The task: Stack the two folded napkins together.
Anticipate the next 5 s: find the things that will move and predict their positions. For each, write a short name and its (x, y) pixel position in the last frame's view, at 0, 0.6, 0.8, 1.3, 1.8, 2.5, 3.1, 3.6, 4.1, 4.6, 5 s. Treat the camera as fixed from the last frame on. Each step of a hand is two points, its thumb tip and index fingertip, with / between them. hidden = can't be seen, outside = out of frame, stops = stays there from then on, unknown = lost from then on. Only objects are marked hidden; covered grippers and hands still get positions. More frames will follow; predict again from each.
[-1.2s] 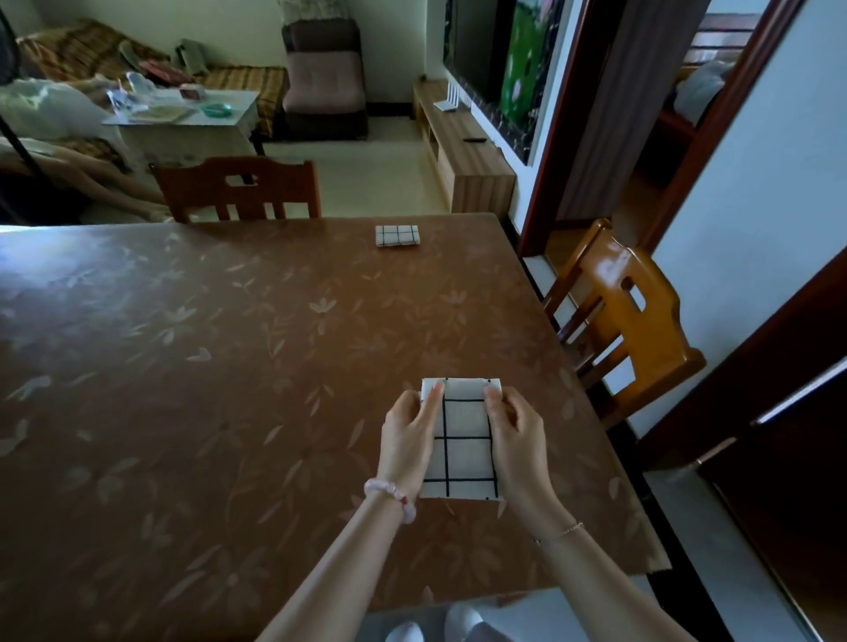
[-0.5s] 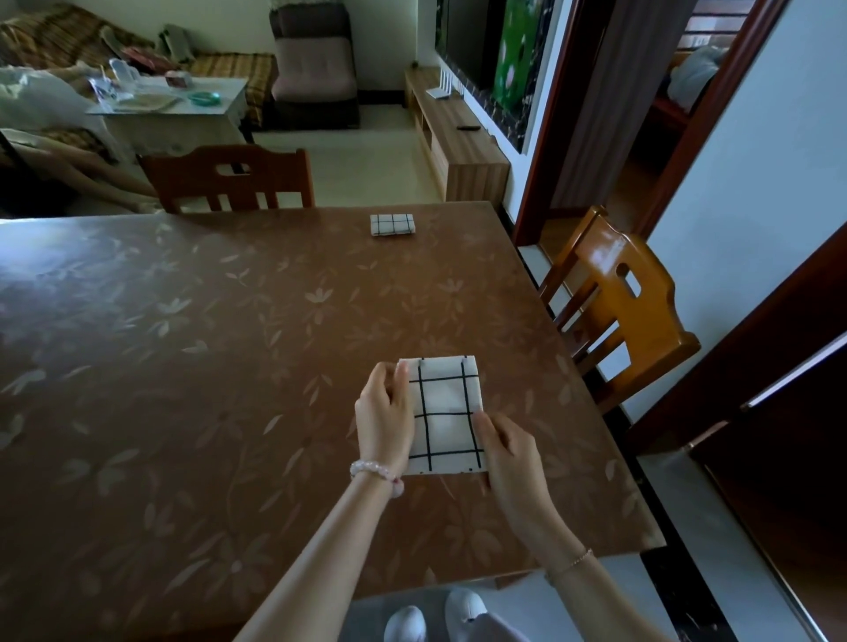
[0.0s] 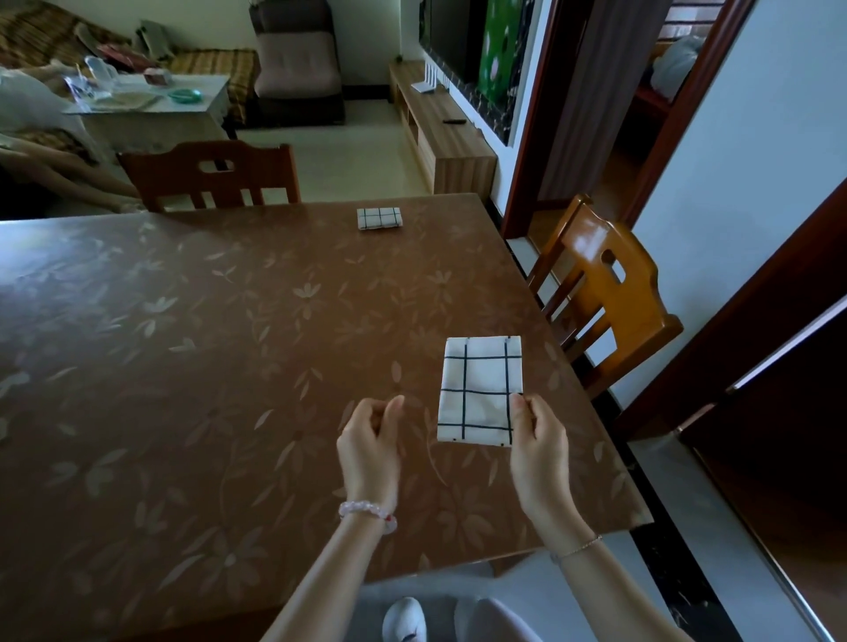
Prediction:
folded white napkin with black grid: (480, 390) (681, 417) outside outside outside (734, 189) (589, 130) (505, 124) (452, 125) (384, 157) (371, 190)
left hand: (400, 393)/(401, 416) (564, 403)/(586, 420) (680, 430)/(709, 454) (810, 386)/outside (761, 248)/(779, 261) (689, 186)/(698, 191) (555, 137)/(563, 138) (496, 133)/(501, 131) (457, 135)/(456, 135) (408, 178)/(405, 177) (408, 194)/(402, 190)
right hand: (516, 397)/(500, 419) (735, 432)/(702, 434) outside outside outside (751, 182)/(745, 183) (598, 124)/(596, 126) (512, 119)/(509, 122) (455, 120)/(454, 124) (382, 150)/(385, 152) (363, 183)/(367, 187)

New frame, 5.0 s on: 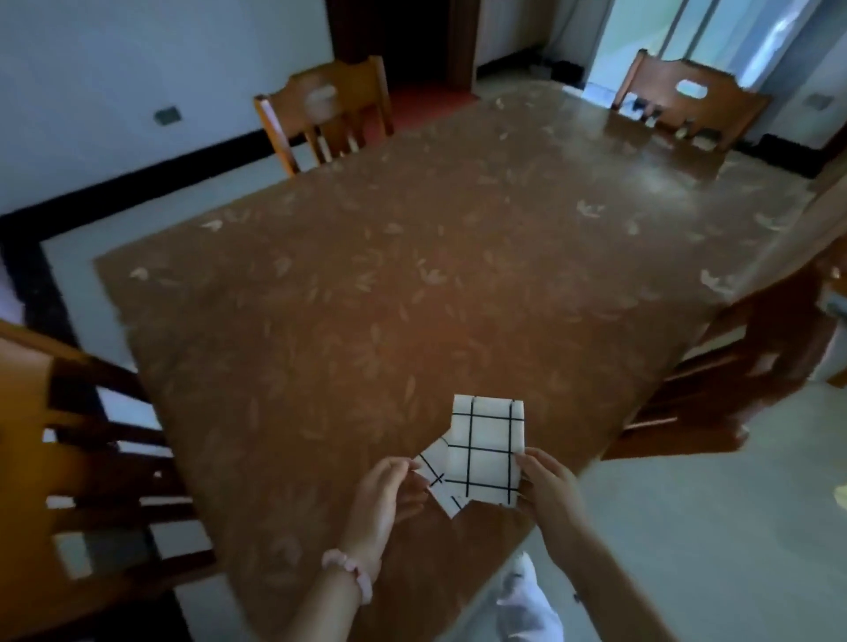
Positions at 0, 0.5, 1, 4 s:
folded white napkin with black grid: (486, 450) (482, 418) (481, 449) (470, 459)
left hand: (402, 463)/(423, 472) (417, 469)/(428, 466) (453, 437)/(441, 431) (462, 492)/(489, 486)
right hand: (516, 458)/(500, 456) (498, 389)/(485, 396) (462, 412)/(451, 424) (446, 423)/(457, 439)

